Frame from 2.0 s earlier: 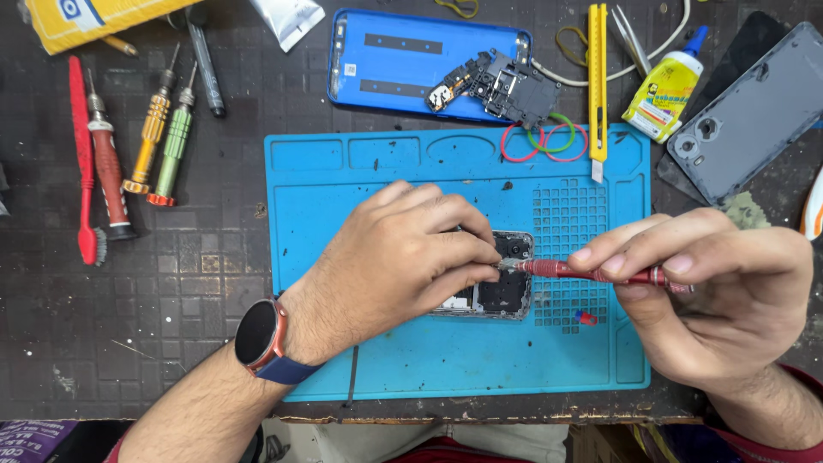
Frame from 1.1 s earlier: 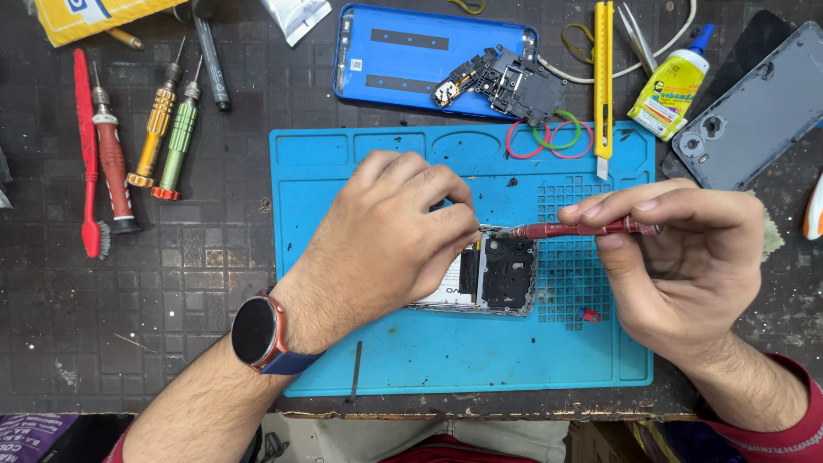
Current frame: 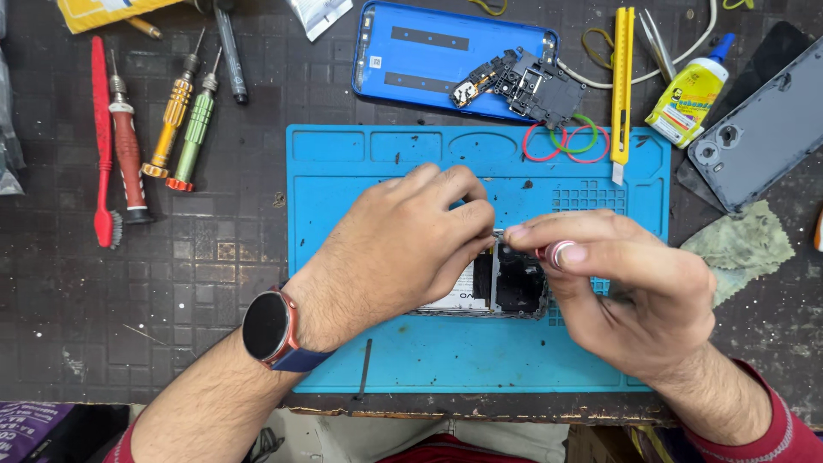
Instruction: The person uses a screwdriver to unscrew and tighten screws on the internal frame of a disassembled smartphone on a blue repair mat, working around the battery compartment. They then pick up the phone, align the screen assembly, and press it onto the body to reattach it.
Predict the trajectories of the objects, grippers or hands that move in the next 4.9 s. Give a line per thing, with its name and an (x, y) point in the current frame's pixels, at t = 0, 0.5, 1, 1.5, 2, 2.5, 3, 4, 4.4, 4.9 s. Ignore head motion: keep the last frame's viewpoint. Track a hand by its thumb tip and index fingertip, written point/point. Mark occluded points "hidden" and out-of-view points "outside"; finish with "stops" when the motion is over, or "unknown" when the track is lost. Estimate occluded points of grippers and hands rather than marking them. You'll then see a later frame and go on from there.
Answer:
dark red metal precision screwdriver: (538, 248) (550, 254) (519, 250) (528, 250) (534, 247) (549, 236) (557, 227) (558, 235) (556, 231) (569, 226)
left hand: (481, 250)/(474, 231) (483, 252)/(474, 228) (468, 242)/(466, 225) (478, 230)/(441, 232) (476, 222)/(461, 213) (496, 211)/(484, 201) (486, 174)/(455, 188) (488, 191)/(492, 177) (479, 175)/(487, 143) (427, 138)/(435, 115)
right hand: (538, 259)/(553, 241) (539, 266)/(592, 245) (524, 258)/(544, 233) (516, 260)/(565, 242) (518, 260)/(573, 242) (533, 255)/(597, 231) (555, 245)/(605, 218) (543, 253)/(602, 228) (546, 246)/(600, 222) (570, 240)/(617, 218)

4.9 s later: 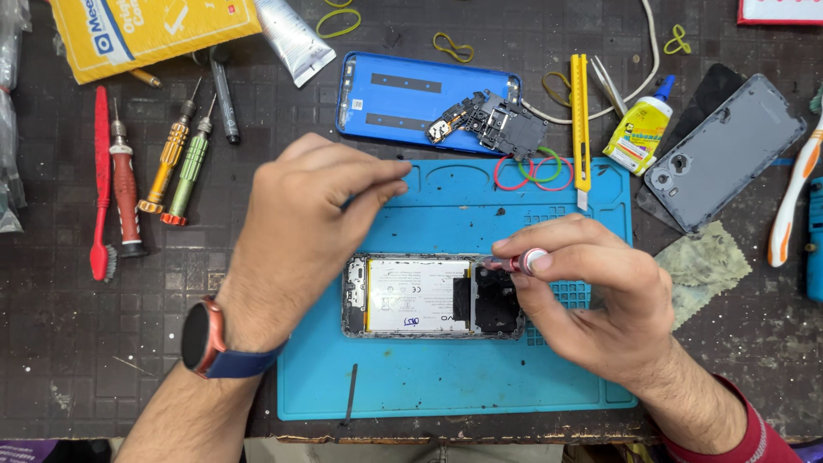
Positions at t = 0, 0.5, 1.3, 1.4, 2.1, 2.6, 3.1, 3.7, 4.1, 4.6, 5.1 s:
dark red metal precision screwdriver: (513, 264) (517, 263) (514, 267) (513, 267) (513, 260) (513, 267) (521, 262) (533, 260) (527, 266) (523, 255) (539, 276)
left hand: (394, 188)/(399, 170) (370, 175)/(390, 150) (313, 197)/(312, 185) (311, 192)/(312, 175) (471, 332)/(465, 248) (465, 340)/(477, 248) (462, 342)/(475, 251) (460, 346)/(476, 251) (460, 346)/(473, 252) (459, 348)/(474, 253) (463, 292)/(458, 277)
right hand: (517, 275)/(547, 258) (521, 271)/(547, 256) (521, 278)/(545, 261) (519, 277)/(549, 260) (520, 268)/(551, 246) (505, 287)/(542, 258) (524, 269)/(563, 243) (525, 268)/(572, 248) (517, 274)/(560, 258) (532, 263)/(576, 240) (550, 272)/(619, 259)

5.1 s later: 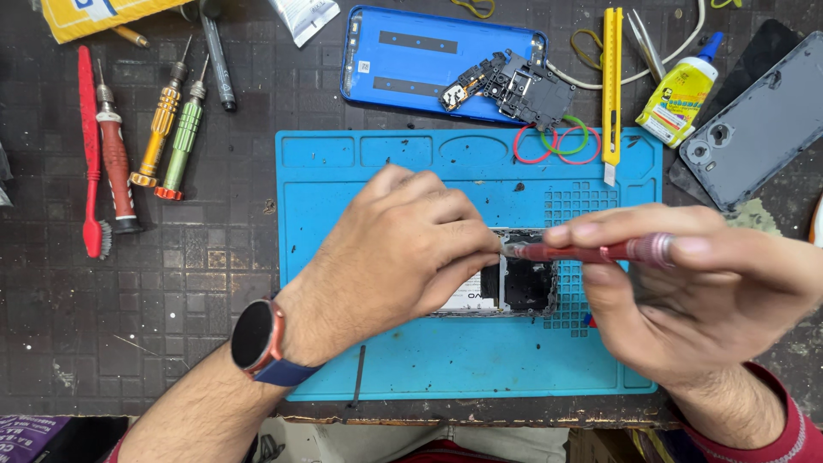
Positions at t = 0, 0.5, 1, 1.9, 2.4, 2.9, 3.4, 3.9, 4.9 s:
dark red metal precision screwdriver: (585, 251) (555, 257) (560, 261) (553, 260) (549, 291) (548, 285) (552, 263) (585, 267) (616, 210)
left hand: (488, 269)/(482, 252) (456, 219)/(451, 203) (365, 170)/(355, 157) (328, 171)/(317, 158) (324, 174)/(313, 158) (394, 199)/(381, 158) (464, 251)/(456, 222) (488, 299)/(490, 262) (326, 167)/(311, 164)
right hand: (597, 246)/(694, 231) (558, 269)/(616, 229) (563, 271)/(635, 231) (558, 273)/(616, 227) (533, 311)/(573, 293) (537, 305)/(566, 288) (566, 276)/(602, 239) (602, 262)/(688, 230) (625, 213)/(694, 181)

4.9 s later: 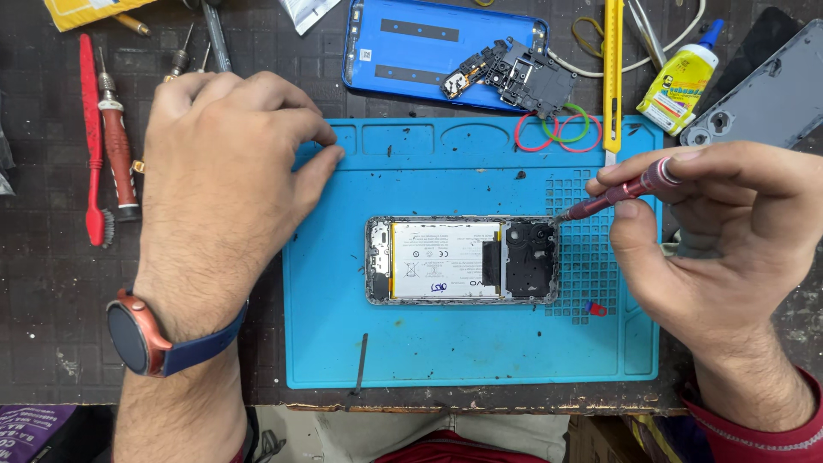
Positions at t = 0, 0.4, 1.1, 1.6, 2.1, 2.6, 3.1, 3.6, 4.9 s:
dark red metal precision screwdriver: (617, 194) (614, 195) (613, 199) (614, 209) (617, 204) (614, 214) (615, 210) (625, 208) (627, 210)
left hand: (330, 155)/(315, 152) (330, 152)/(313, 143) (322, 153)/(308, 145) (323, 157)/(310, 144) (329, 154)/(310, 132) (342, 150)/(321, 130) (354, 135)/(331, 114) (367, 142)/(348, 118) (493, 246)/(501, 218)
right hand: (626, 197)/(695, 162) (621, 197)/(688, 166) (622, 199)/(686, 169) (607, 218)/(684, 196) (611, 211)/(687, 188) (610, 224)/(678, 191) (621, 216)/(675, 184) (605, 213)/(681, 192) (652, 203)/(687, 180)

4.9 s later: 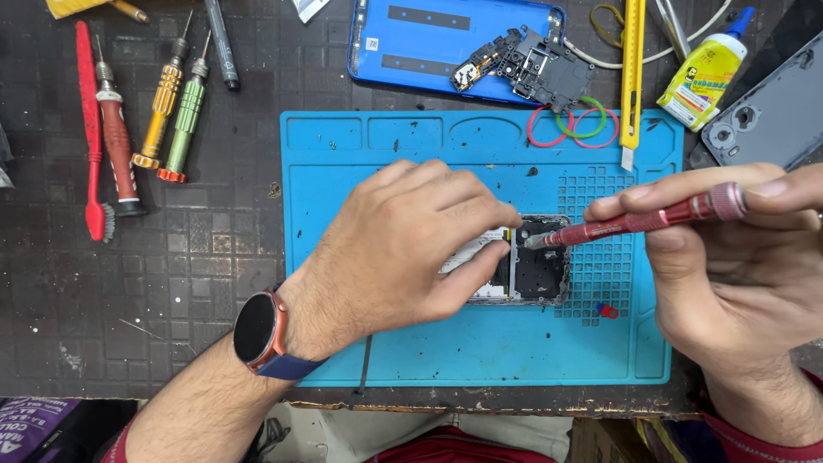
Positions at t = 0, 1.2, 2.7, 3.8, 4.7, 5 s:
dark red metal precision screwdriver: (637, 221) (696, 181) (650, 200) (651, 200) (631, 224) (638, 204)
left hand: (499, 255)/(508, 227) (466, 242)/(442, 236) (371, 309)/(355, 219) (366, 310)/(355, 218) stops
right hand: (662, 216)/(699, 193) (749, 182)/(735, 177) (657, 205)/(742, 166) (653, 210)/(733, 172) (619, 225)/(701, 202) (643, 210)/(710, 181)

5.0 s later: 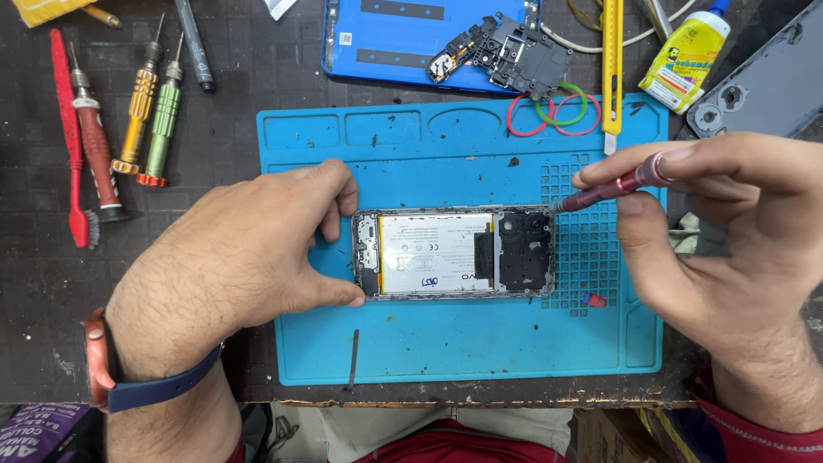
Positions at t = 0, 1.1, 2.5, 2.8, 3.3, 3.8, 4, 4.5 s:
dark red metal precision screwdriver: (615, 188) (606, 194) (497, 196) (486, 194) (485, 194) (484, 198) (486, 199) (465, 243)
opened smartphone body with white battery: (454, 252) (454, 252) (515, 256) (507, 252) stops
left hand: (349, 303)/(336, 212) (358, 302)/(338, 214) (430, 308)/(416, 202) (419, 307)/(411, 206) (419, 308)/(409, 211) stops
right hand: (621, 194)/(683, 162) (613, 196)/(679, 159) (487, 204)/(555, 155) (480, 210)/(541, 158) (481, 209)/(543, 161) (478, 207)/(552, 166) (478, 207)/(553, 170) (445, 257)/(467, 254)

